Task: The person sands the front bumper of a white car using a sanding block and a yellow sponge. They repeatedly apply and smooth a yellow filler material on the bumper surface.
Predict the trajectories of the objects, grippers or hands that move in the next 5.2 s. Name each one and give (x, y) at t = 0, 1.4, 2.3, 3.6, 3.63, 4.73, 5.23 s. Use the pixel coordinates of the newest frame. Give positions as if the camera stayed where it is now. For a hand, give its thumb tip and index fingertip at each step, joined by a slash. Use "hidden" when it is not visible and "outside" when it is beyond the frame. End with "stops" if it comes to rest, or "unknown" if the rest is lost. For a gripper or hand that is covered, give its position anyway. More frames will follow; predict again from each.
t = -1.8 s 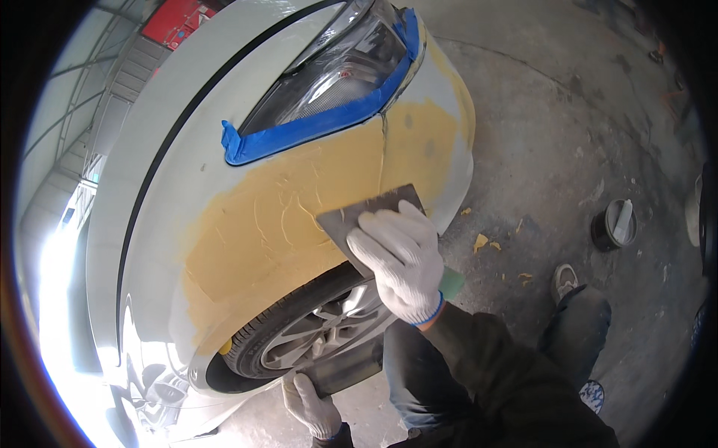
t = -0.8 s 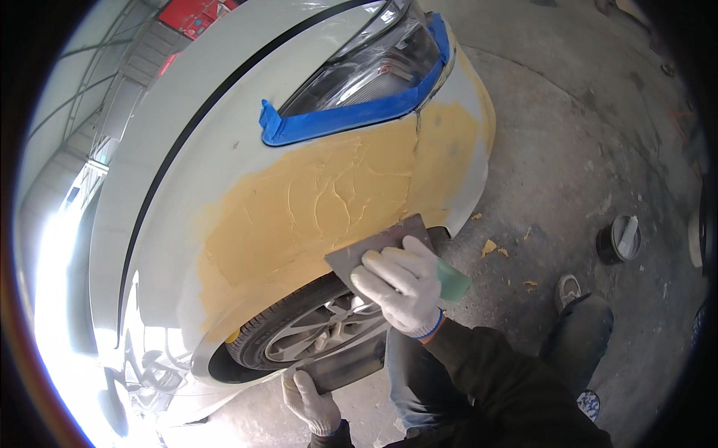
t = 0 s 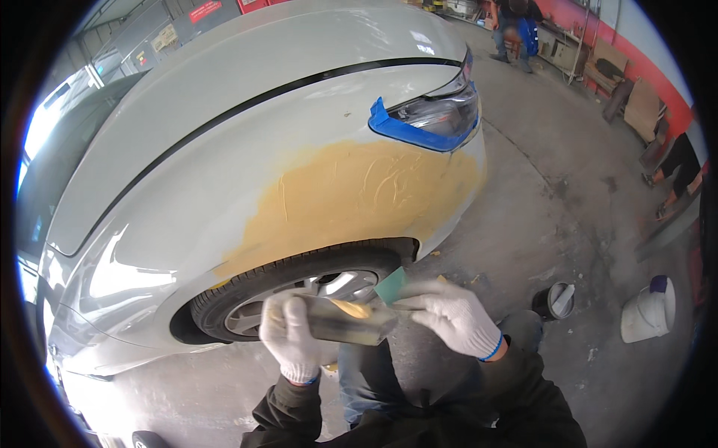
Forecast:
grey metal putty scraper: (395, 307) (395, 221) (375, 225) (414, 180) (411, 190) (409, 227) (369, 228)
dark metal putty blade with filler blob: (346, 320) (356, 332) (324, 344) (322, 342) (322, 342) (317, 345) (312, 348)
left hand: (291, 298)/(303, 296) (321, 333)/(322, 328) (284, 343)/(291, 340) (280, 338)/(285, 340) (279, 339)/(284, 340) (280, 342)/(284, 338) (274, 349)/(279, 343)
right hand: (416, 314)/(403, 300) (415, 243)/(408, 219) (361, 253)/(349, 237) (405, 206)/(399, 184) (408, 208)/(404, 188) (388, 255)/(397, 236) (350, 255)/(349, 241)

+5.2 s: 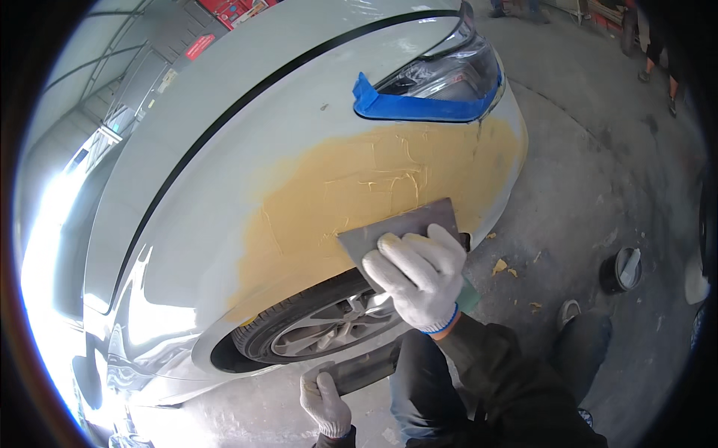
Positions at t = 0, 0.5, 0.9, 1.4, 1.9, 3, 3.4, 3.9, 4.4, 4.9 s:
grey metal putty scraper: (397, 235) (389, 277) (429, 334) (541, 168) (524, 252) hidden hidden hidden hidden hidden
dark metal putty blade with filler blob: (361, 370) (352, 372) (374, 349) (525, 240) (563, 297) (302, 294) (286, 285) hidden hidden hidden
long green plastic spreader: (468, 297) (468, 297) (468, 297) (468, 297) (468, 297) (468, 297) (468, 297) (469, 316) (528, 314) (480, 348)
left hand: (319, 375)/(326, 367) (313, 374)/(322, 367) (320, 341)/(332, 340) (514, 312)/(505, 306) (496, 343)/(499, 330) (295, 310)/(302, 304) (269, 313)/(286, 307) (459, 337)/(435, 340) (549, 312)/(538, 309) (513, 344)/(511, 339)
right hand: (382, 270)/(372, 258) (380, 311)/(369, 300) (465, 332)/(453, 323) (545, 191)/(525, 201) (506, 258)/(488, 284) (480, 289)/(471, 296) (478, 269)/(472, 269) (476, 308)/(471, 305) (540, 267)/(538, 268) (527, 242)/(495, 250)

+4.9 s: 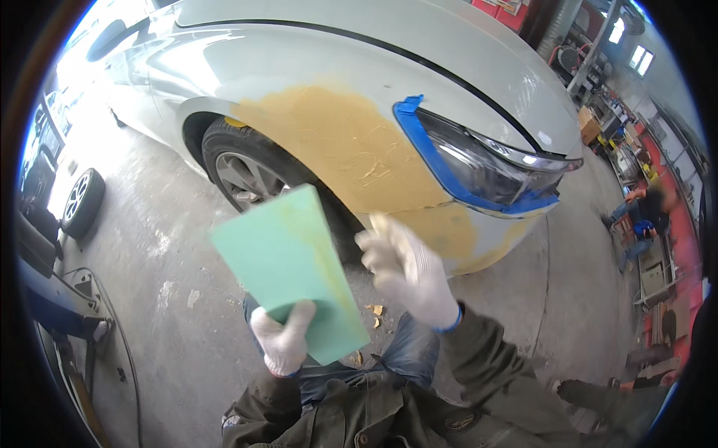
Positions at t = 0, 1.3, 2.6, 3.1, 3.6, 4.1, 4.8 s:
long green plastic spreader: (289, 272) (297, 197) (289, 137) (302, 145) (325, 162) (338, 180) (361, 212)
left hand: (304, 303)/(308, 301) (301, 229)/(309, 193) (284, 180)/(295, 141) (293, 188)/(312, 153) (315, 205)/(332, 183) (334, 219)/(348, 203) (363, 244)/(376, 233)
right hand: (378, 265)/(364, 249) (345, 193)/(317, 166) (320, 138)/(300, 123) (336, 152)/(316, 132) (351, 180)/(335, 158) (366, 199)/(352, 177) (390, 229)/(375, 214)

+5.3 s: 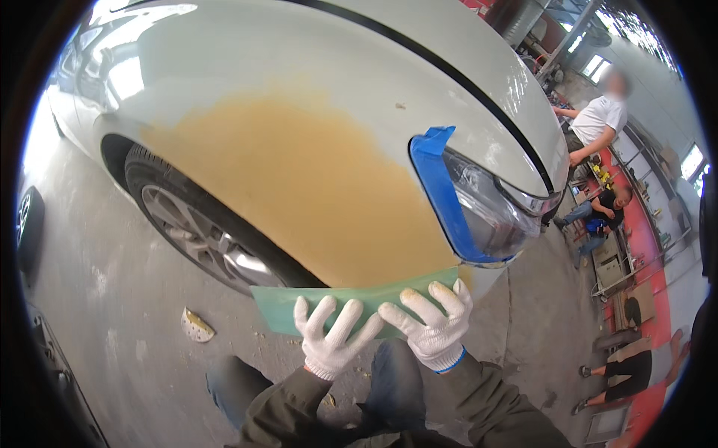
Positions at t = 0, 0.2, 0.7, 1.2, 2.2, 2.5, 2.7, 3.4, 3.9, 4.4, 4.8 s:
long green plastic spreader: (357, 306) (368, 328) (249, 224) (237, 224) (247, 217) (226, 198) (236, 198) (308, 256) (347, 295) (387, 342) (377, 352)
left hand: (362, 329)/(382, 318) (373, 357)/(392, 343) (265, 271)/(275, 224) (253, 268)/(263, 222) (253, 256)/(266, 218) (228, 242)/(243, 200) (237, 250)/(256, 207) (305, 296)/(319, 278) (347, 320)/(361, 313) (386, 372)/(400, 357) (383, 378)/(387, 366)
right hand: (398, 319)/(388, 310) (420, 343)/(408, 328) (335, 239)/(286, 196) (320, 245)/(274, 201) (321, 230)/(282, 194) (313, 205)/(260, 171) (320, 210)/(268, 176) (360, 282)/(339, 257) (389, 309)/(374, 300) (433, 360)/(418, 346) (422, 372)/(414, 354)

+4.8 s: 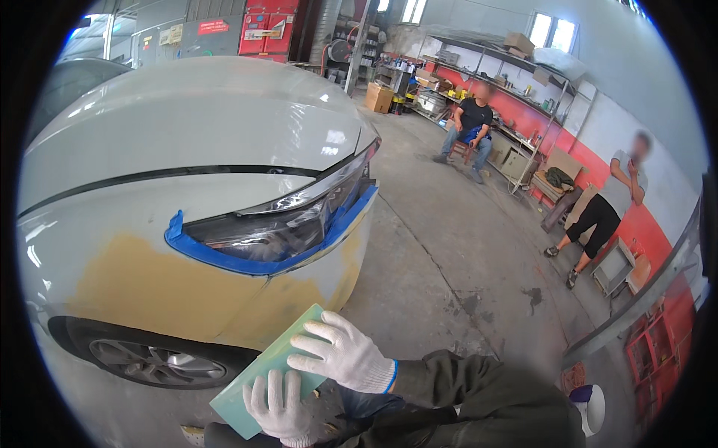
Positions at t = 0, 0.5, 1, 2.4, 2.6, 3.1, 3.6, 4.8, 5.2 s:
long green plastic spreader: (273, 371) (263, 424) (276, 415) (350, 294) (361, 292) (383, 302) (330, 382) (252, 386) (252, 386)
left hand: (301, 387)/(291, 377) (305, 410)/(300, 411) (325, 401)/(316, 402) (384, 409)/(379, 407) (384, 412)/(381, 404) (361, 408)/(340, 389) (289, 438)/(284, 427) (213, 374)/(209, 372) (98, 331)/(110, 336)
right hand: (317, 368)/(295, 358) (313, 391)/(293, 380) (329, 384)/(309, 379) (329, 356)/(324, 337) (333, 354)/(331, 333) (348, 367)/(346, 346) (331, 396)/(316, 391) (333, 416)/(324, 411) (328, 414)/(320, 409)

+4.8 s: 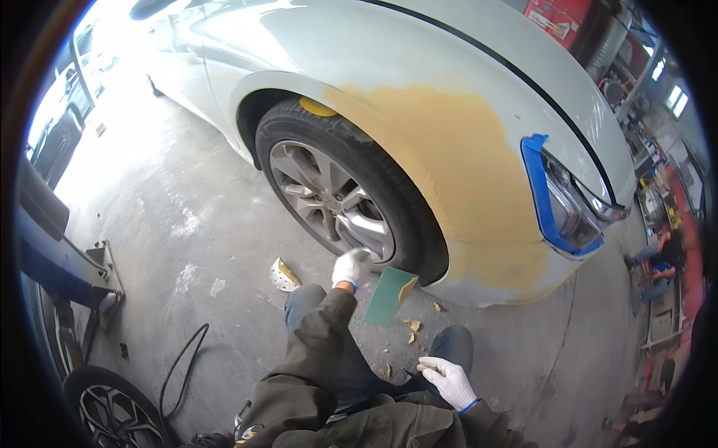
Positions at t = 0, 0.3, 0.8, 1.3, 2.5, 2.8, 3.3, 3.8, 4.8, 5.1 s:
grey metal putty scraper: hidden hidden hidden (417, 297) (440, 294) (476, 309) (484, 348) (476, 352) (450, 364) (452, 318)
dark metal putty blade with filler blob: (350, 132) (350, 132) (341, 193) (407, 305) (438, 310) (407, 324) (373, 341) (356, 310) (400, 322) (396, 317)
left hand: (367, 256)/(364, 252) (319, 142)/(324, 155) (308, 215)/(313, 221) (362, 319)/(371, 309) (381, 323)/(385, 301) (351, 331)/(356, 311) (308, 315)/(317, 316) (363, 264)/(353, 268) (392, 281)/(393, 279) (388, 283)/(386, 282)
right hand: (425, 372)/(421, 362) (423, 367)/(419, 357) (424, 353)/(418, 344) (417, 318)/(421, 332) (449, 319)/(444, 330) (478, 319)/(477, 306) (501, 345)/(496, 338) (487, 347)/(479, 338) (455, 339)/(449, 335) (459, 307)/(442, 311)

